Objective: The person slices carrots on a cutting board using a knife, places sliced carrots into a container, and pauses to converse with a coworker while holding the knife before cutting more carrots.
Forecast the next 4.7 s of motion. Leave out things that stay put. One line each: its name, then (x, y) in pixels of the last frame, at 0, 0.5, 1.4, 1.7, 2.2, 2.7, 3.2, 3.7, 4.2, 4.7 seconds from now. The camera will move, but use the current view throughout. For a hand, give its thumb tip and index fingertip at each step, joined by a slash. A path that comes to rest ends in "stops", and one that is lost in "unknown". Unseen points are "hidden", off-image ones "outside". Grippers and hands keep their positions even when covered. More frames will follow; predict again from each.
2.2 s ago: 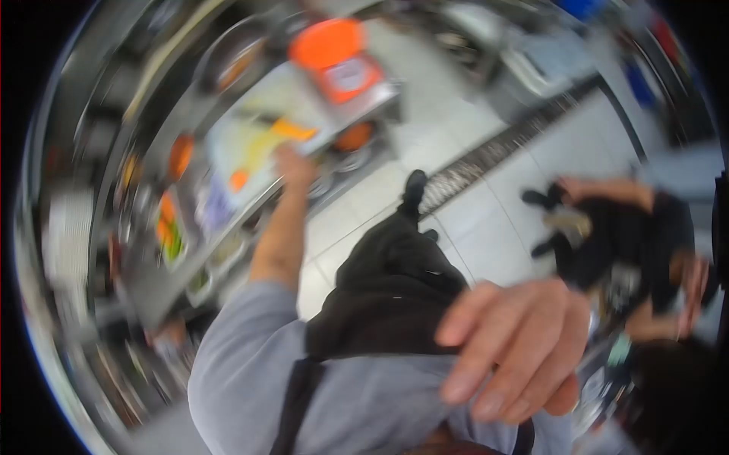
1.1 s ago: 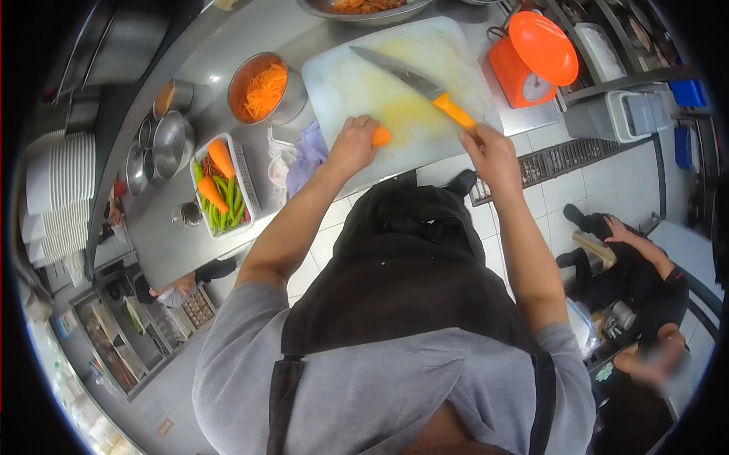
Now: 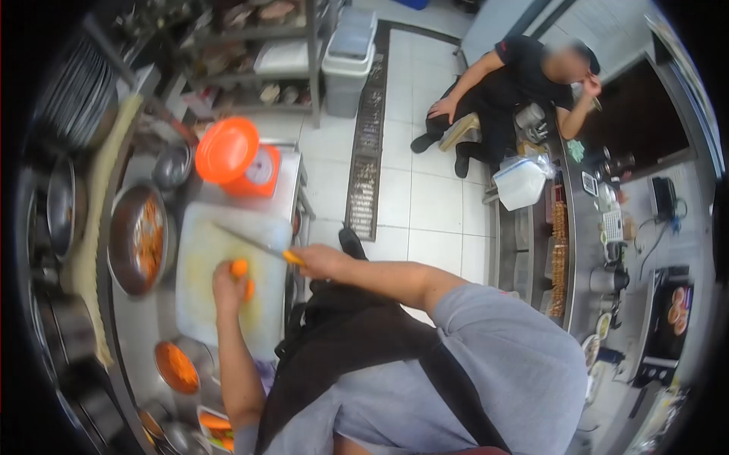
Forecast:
knife with yellow-orange handle: (269, 248) (266, 237) (287, 234) (271, 235) (269, 237) (266, 238) (256, 240) (251, 244) (237, 255) (236, 255)
carrot piece: (239, 267) (249, 256) (245, 246) (242, 248) stops
left hand: (241, 274)/(230, 260) (247, 263)/(241, 244) (241, 252)/(234, 232) (242, 258)/(231, 248) (241, 256)/(235, 251) (237, 254)/(236, 249) (239, 256)/(236, 250) (239, 255)/(238, 251) (240, 254)/(235, 250) (245, 253)/(240, 250)
right hand: (303, 266)/(294, 252) (306, 258)/(292, 242) (311, 227)/(297, 217) (300, 243)/(280, 229) (282, 247)/(285, 239) (274, 239)/(278, 235) (262, 238)/(265, 235) (256, 242)/(262, 241) (257, 247)/(262, 244) (263, 248)/(269, 246)

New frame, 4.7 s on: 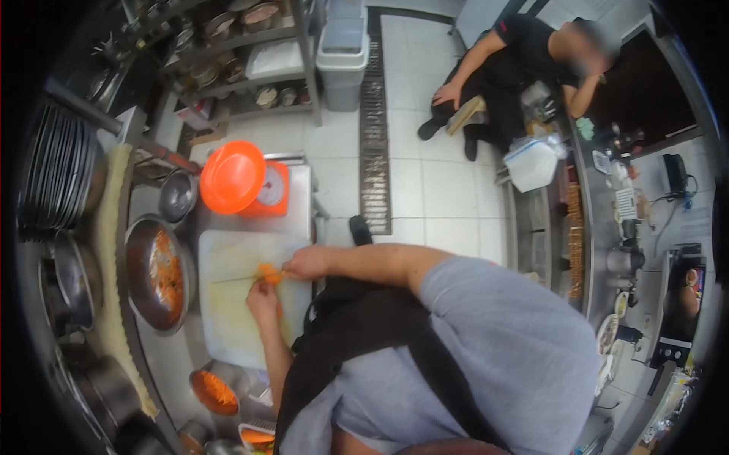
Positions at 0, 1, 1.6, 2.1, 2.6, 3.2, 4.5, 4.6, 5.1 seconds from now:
left hand: (270, 278)/(264, 275) (274, 284)/(266, 279) (268, 284)/(265, 283) (268, 285)/(266, 284) (268, 284)/(266, 284) (269, 284)/(266, 283) (269, 286)/(268, 288) stops

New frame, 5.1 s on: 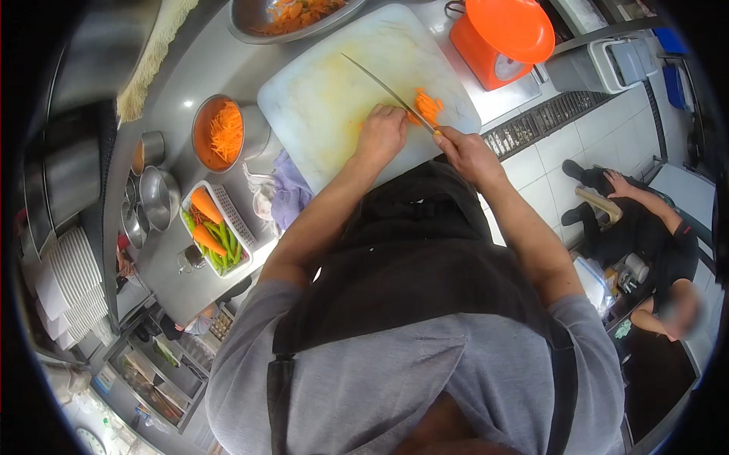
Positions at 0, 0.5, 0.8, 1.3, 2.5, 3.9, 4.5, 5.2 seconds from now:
knife with yellow-orange handle: (406, 106) (409, 100) (398, 103) (407, 129) (422, 121) (413, 112) (410, 108) (419, 112)
carrot piece: hidden hidden hidden (373, 132) (403, 128) (405, 128) (406, 130) (408, 136)
left hand: (404, 117)/(402, 117) (404, 115)/(402, 114) (403, 116)/(401, 116) (363, 143)/(362, 121) (402, 138)/(392, 120) (402, 134)/(396, 114) (398, 134)/(395, 117) (403, 141)/(403, 127)
right hand: (437, 135)/(440, 132) (437, 129)/(439, 130) (430, 131)/(434, 131) (432, 159)/(432, 156) (442, 159)/(443, 155) (441, 150)/(442, 149) (438, 144)/(440, 140) (438, 147)/(440, 142)

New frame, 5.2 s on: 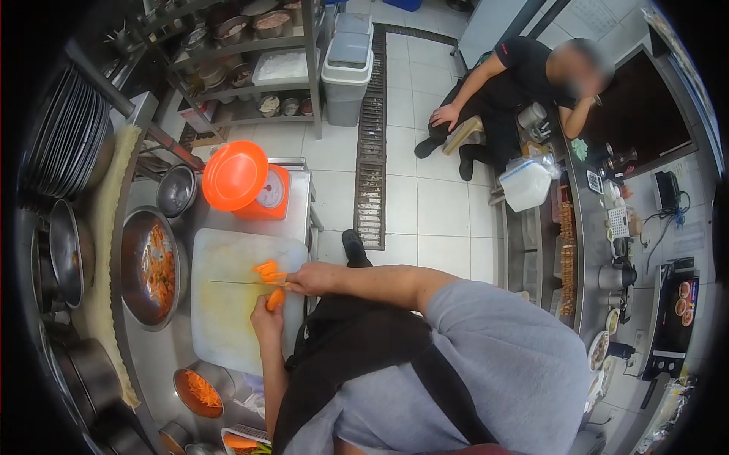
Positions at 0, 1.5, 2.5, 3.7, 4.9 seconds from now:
left hand: (278, 303)/(270, 296) (265, 295)/(257, 284) (273, 294)/(259, 287) (234, 268)/(233, 250) (261, 299)/(255, 291)
right hand: (289, 287)/(291, 281) (288, 285)/(292, 281) (291, 285)/(293, 281) (290, 283)/(288, 279) (274, 288)/(275, 280)

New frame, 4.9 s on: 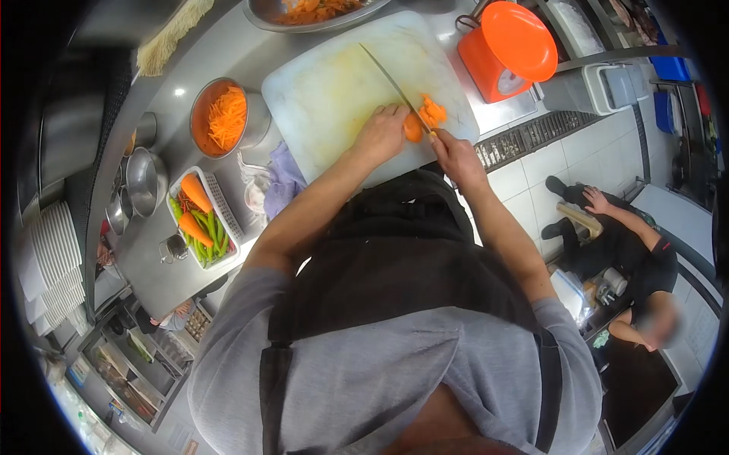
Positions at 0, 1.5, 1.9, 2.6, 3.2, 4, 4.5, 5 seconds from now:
knife with yellow-orange handle: (410, 105) (407, 114) (415, 123) (402, 112) (410, 122) (399, 116) (405, 123) (395, 113)
left hand: (399, 123)/(404, 112) (399, 124)/(399, 116) (397, 123)/(398, 118) (397, 125)/(397, 119) (397, 125)/(397, 120) (396, 125)/(394, 122) stops
right hand: (432, 137)/(434, 130) (432, 145)/(432, 145) (439, 154)/(441, 153) (425, 145)/(428, 146) (432, 156)/(433, 153) (420, 148)/(422, 146) (428, 154)/(429, 155) (419, 142)/(421, 145)

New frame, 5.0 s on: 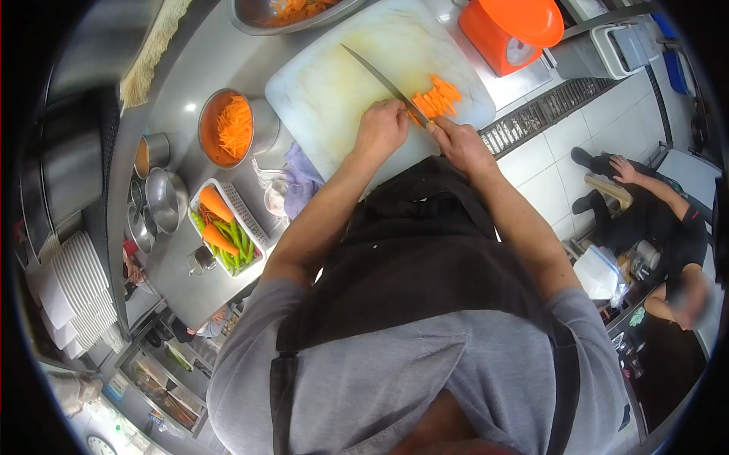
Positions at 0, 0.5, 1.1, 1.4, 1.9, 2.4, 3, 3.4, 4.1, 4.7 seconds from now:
knife with yellow-orange handle: (403, 98) (417, 99) (419, 102) (416, 104) (413, 107) (408, 103) (449, 101) (471, 105) (477, 97) (512, 151)
left hand: (403, 112)/(402, 109) (404, 116)/(403, 109) (409, 114)/(409, 110) (407, 114)/(407, 110) (410, 115)/(409, 113) (410, 115)/(407, 114) (396, 59)/(437, 69) (430, 76)/(438, 74) (440, 102)/(441, 98) (470, 94)/(473, 76)
right hand: (432, 126)/(436, 128) (443, 129)/(447, 130) (447, 133)/(448, 131) (445, 136)/(446, 132) (442, 136)/(443, 129) (438, 132)/(440, 131) (457, 136)/(454, 132) (474, 132)/(474, 132) (479, 126)/(478, 119) (510, 190)/(517, 181)

